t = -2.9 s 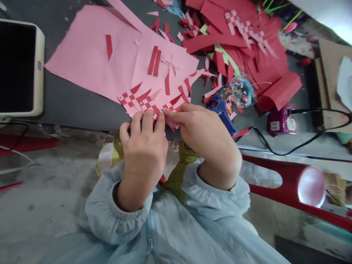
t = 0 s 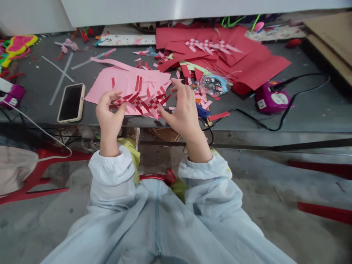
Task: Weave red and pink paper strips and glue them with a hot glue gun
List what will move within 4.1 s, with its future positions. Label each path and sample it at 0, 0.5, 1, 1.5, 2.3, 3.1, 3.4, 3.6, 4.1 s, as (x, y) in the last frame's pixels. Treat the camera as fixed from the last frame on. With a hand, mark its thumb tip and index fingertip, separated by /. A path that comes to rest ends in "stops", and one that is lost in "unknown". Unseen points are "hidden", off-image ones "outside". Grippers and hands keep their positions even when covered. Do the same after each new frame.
red and pink woven paper piece: (141, 103) (141, 108) (142, 110) (143, 111) (145, 112) (148, 113) (149, 113) stops
left hand: (125, 105)/(121, 94) (125, 107)/(118, 103) (118, 117)/(125, 117) (118, 121)/(129, 121) (126, 121)/(130, 120) (129, 123)/(133, 124) (132, 124)/(137, 124) stops
right hand: (161, 107)/(165, 85) (157, 106)/(157, 108) (161, 110)/(153, 111) (164, 112)/(158, 110) (163, 113)/(158, 113) (165, 113)/(157, 112) (161, 112)/(157, 111) (162, 112)/(158, 112) (169, 112)/(162, 107)

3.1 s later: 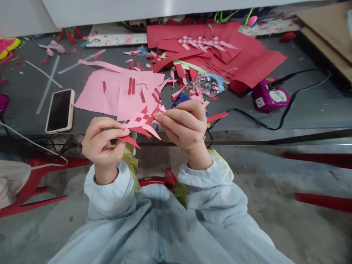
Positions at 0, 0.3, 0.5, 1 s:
right hand: (160, 120)/(152, 119) (157, 118)/(153, 116) (157, 119)/(153, 118) (164, 119)/(157, 114)

